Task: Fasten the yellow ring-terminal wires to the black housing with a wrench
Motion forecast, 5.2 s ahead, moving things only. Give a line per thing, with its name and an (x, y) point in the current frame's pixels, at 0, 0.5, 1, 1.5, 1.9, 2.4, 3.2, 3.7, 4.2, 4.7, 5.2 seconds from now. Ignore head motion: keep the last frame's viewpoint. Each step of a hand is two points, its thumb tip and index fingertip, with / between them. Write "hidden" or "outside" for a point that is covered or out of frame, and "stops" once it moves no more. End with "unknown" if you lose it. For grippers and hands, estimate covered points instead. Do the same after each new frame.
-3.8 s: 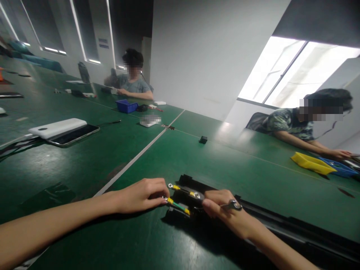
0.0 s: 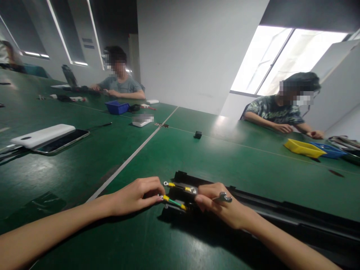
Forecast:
right hand: (194, 195)/(202, 212) (197, 190)/(205, 210) (195, 194)/(202, 212) (196, 196)/(204, 214) (196, 194)/(203, 212) (197, 198)/(203, 216) (201, 197)/(206, 216) (196, 195)/(203, 213) (192, 196)/(203, 210) (191, 198)/(203, 210) (191, 218)/(197, 217)

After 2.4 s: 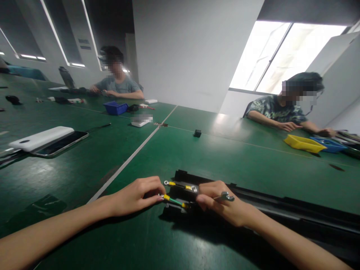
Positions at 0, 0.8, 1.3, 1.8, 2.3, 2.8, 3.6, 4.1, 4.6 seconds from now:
right hand: (197, 196)/(204, 214) (201, 196)/(207, 214) (196, 194)/(204, 211) (192, 195)/(204, 208) (191, 197)/(204, 209) (192, 217)/(198, 216) (196, 197)/(200, 213) (194, 199)/(199, 213) (191, 203)/(201, 213)

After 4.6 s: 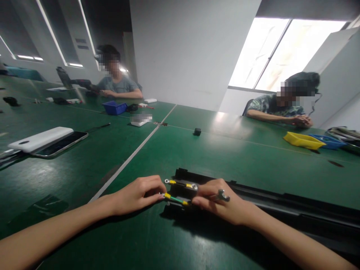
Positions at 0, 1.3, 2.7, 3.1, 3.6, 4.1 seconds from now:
small steel wrench: (216, 197) (207, 191) (207, 191) (207, 192) stops
right hand: (192, 200)/(202, 210) (193, 196)/(200, 204) stops

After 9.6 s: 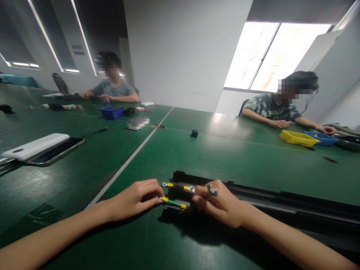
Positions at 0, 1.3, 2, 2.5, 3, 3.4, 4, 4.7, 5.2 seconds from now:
left hand: (161, 199)/(162, 201) (159, 200)/(161, 200) (160, 200)/(162, 201) (158, 202)/(158, 202) (159, 201)/(160, 199) (160, 201)/(163, 200) (159, 202)/(161, 202) (128, 129)/(134, 130) unknown
right hand: (195, 197)/(201, 208) (196, 194)/(202, 205) (195, 196)/(200, 208) (196, 198)/(201, 208) (195, 197)/(202, 207) (196, 195)/(202, 205) (196, 196)/(202, 207) (200, 192)/(203, 206) (202, 191)/(203, 205)

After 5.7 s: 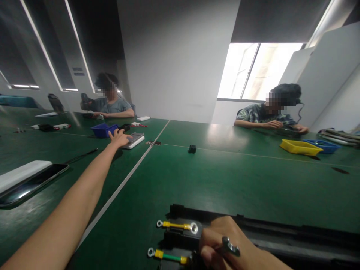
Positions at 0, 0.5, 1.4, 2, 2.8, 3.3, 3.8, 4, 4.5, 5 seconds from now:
small steel wrench: (223, 248) (217, 236) (213, 243) (213, 243) (217, 250) (216, 250) (215, 254) (224, 251) (215, 246) (216, 249)
left hand: (131, 141)/(135, 138) (142, 220)/(147, 212) (158, 256)/(157, 256) (159, 256)/(158, 255) (159, 259)/(158, 258) stops
right hand: (209, 251)/(211, 266) (202, 244)/(213, 260) (199, 250)/(211, 263) (198, 255)/(212, 265) (202, 261)/outside (200, 264)/outside (203, 266)/outside (207, 261)/outside (200, 259)/(208, 269) (200, 261)/outside

